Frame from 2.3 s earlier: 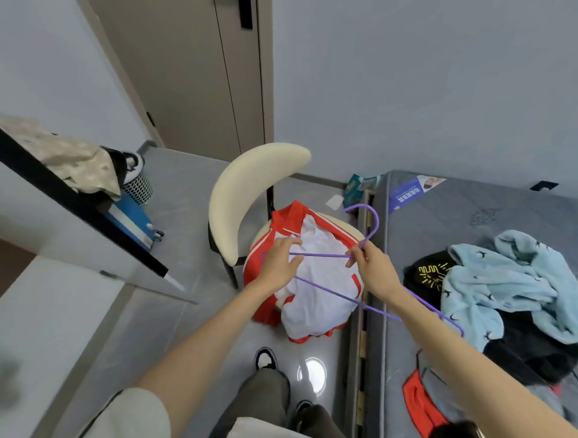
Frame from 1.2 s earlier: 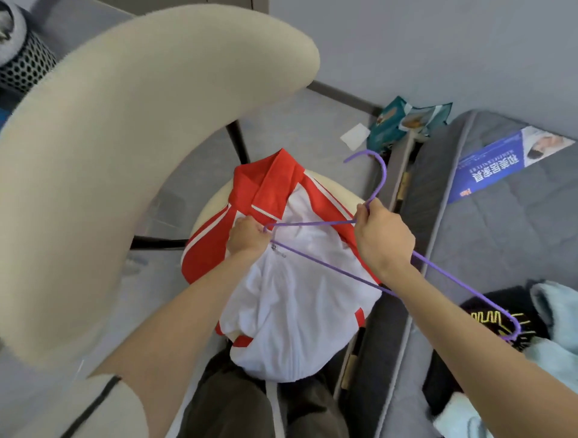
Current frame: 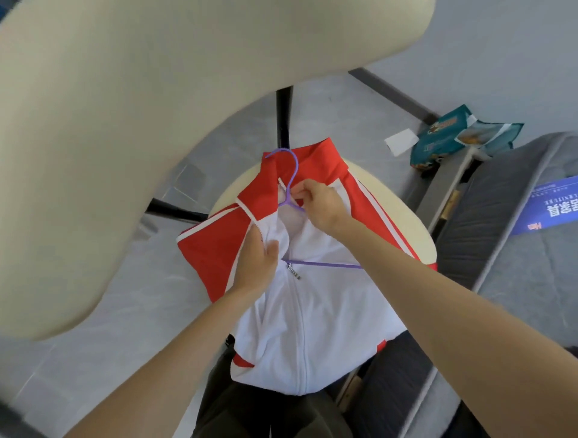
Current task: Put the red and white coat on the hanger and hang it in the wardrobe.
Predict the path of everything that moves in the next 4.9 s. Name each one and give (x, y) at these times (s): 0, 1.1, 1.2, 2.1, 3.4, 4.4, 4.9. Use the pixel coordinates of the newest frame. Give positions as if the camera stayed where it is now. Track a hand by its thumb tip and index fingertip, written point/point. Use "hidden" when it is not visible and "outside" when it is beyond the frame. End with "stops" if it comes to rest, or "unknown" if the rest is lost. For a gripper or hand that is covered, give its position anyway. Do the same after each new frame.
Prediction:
red and white coat: (298, 284) (313, 289) (317, 290) (321, 300) (309, 283) stops
purple hanger: (291, 215) (281, 211) (284, 210) (346, 241) (282, 172) stops
left hand: (270, 243)/(268, 227) (265, 207)/(258, 208) (266, 211)/(260, 209) (354, 230)/(347, 230) (329, 323)/(305, 305) (323, 312)/(311, 306) (321, 318)/(310, 315)
right hand: (311, 200)/(293, 196) (390, 230)/(384, 223) (397, 242)/(390, 236) (419, 261)/(419, 260) (329, 304)/(333, 301) (325, 289)/(330, 314) (323, 312)/(326, 312)

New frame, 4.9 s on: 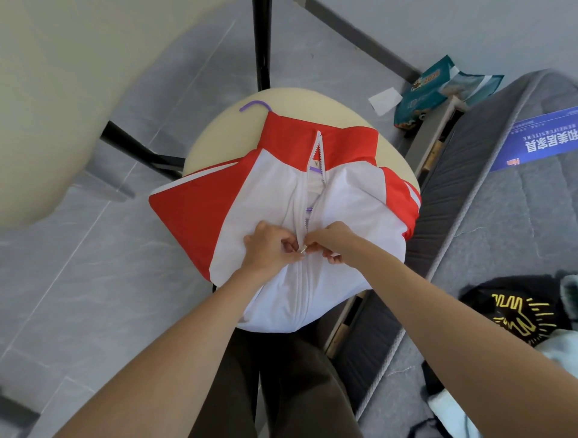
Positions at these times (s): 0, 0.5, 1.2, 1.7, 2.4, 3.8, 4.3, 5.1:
red and white coat: (291, 221) (293, 224) (294, 232) (295, 243) (291, 250) hidden hidden hidden
purple hanger: (262, 107) (262, 107) (264, 104) (276, 108) (313, 165) hidden hidden hidden
left hand: (306, 254)/(296, 251) (305, 250)/(296, 246) (268, 184)/(251, 175) (250, 166)/(256, 170) (268, 202)/(263, 165) unknown
right hand: (309, 247)/(312, 246) (310, 190)/(311, 192) (285, 110)/(280, 106) (284, 117)/(283, 120) (319, 160)/(324, 165) unknown

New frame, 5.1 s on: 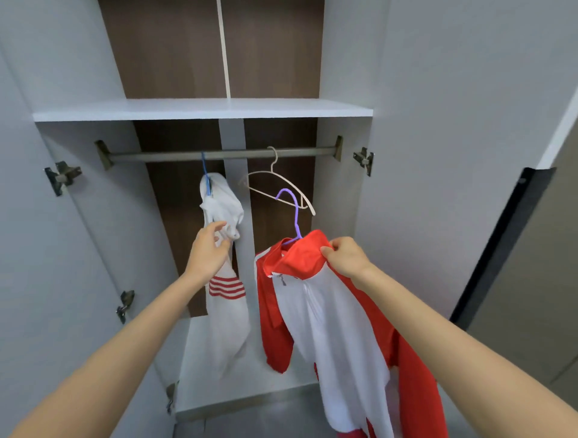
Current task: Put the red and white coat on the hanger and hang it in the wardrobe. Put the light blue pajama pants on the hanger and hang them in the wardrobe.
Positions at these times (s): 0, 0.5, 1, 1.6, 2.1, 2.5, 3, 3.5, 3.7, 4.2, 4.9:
red and white coat: (339, 334) (273, 241) (254, 246) (259, 250) stops
purple hanger: (297, 230) (264, 157) (248, 166) (251, 168) (251, 168) (251, 168) hidden hidden hidden hidden hidden
pale pink hanger: (278, 185) (278, 185) (278, 185) (261, 171) (269, 194) (269, 194) hidden hidden hidden hidden hidden
left hand: (229, 237)/(225, 221) (215, 197)/(213, 183) (217, 198)/(214, 184) (235, 193)/(238, 177) (294, 288)/(301, 264) (375, 404)/(389, 362) outside unknown
right hand: (323, 247)/(327, 258) (275, 178)/(277, 180) (253, 190)/(257, 190) (267, 192)/(262, 190) (347, 304)/(337, 297) outside unknown

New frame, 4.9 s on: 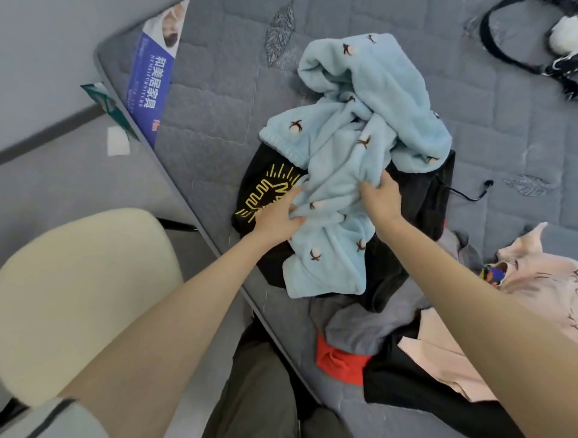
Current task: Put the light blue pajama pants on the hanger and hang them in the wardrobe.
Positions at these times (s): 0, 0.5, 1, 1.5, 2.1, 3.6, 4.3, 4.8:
light blue pajama pants: (352, 149) (350, 193) (338, 185) (337, 189) (329, 268) outside outside hidden
left hand: (305, 216)/(302, 186) (278, 328)/(295, 305) (283, 229)/(290, 210) (285, 162)/(280, 163) (262, 307)/(252, 280) unknown
right hand: (364, 185)/(359, 180) (345, 309)/(346, 304) (353, 159)/(384, 116) (347, 209)/(340, 204) (364, 398)/(350, 364) unknown

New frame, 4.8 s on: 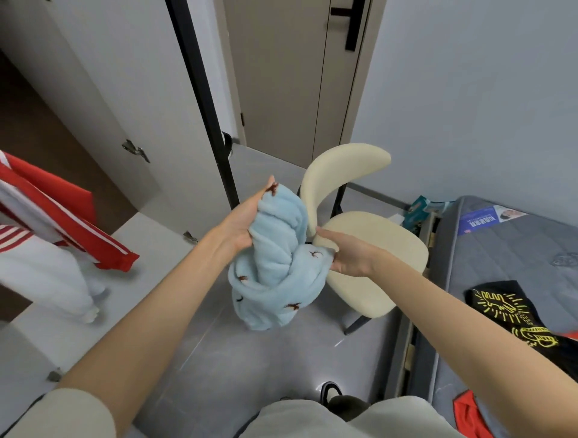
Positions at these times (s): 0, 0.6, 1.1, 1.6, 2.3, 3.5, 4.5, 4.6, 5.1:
light blue pajama pants: (278, 262) (334, 250) (364, 262) (300, 256) (211, 278) outside outside outside (3, 250)
left hand: (274, 176)/(291, 201) (305, 226)/(302, 163) (324, 212)/(330, 199) (280, 222)/(272, 216) (97, 229)/(103, 223) outside outside outside outside
right hand: (314, 236)/(306, 241) (366, 181)/(383, 167) (384, 194)/(387, 164) (358, 159)/(337, 150) (227, 192)/(228, 184) outside outside outside (21, 126)/(73, 136)

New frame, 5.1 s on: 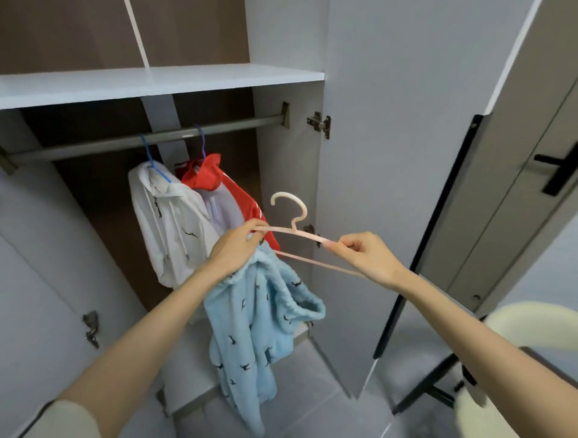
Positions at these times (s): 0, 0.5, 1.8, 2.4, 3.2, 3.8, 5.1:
light blue pajama pants: (253, 316) outside outside outside outside outside outside
pale pink hanger: (298, 242) (469, 394) outside outside (429, 377) (326, 410) (401, 370)
left hand: (261, 229)/(270, 224) (378, 366)/(393, 316) (277, 349)/(273, 361) (348, 389)/(354, 405) (357, 353)/(356, 333) (251, 409)/(254, 396) outside
right hand: (324, 241)/(356, 259) (422, 352)/(401, 338) (445, 409)/(436, 423) (380, 437)/outside outside outside (388, 358)/(396, 405)

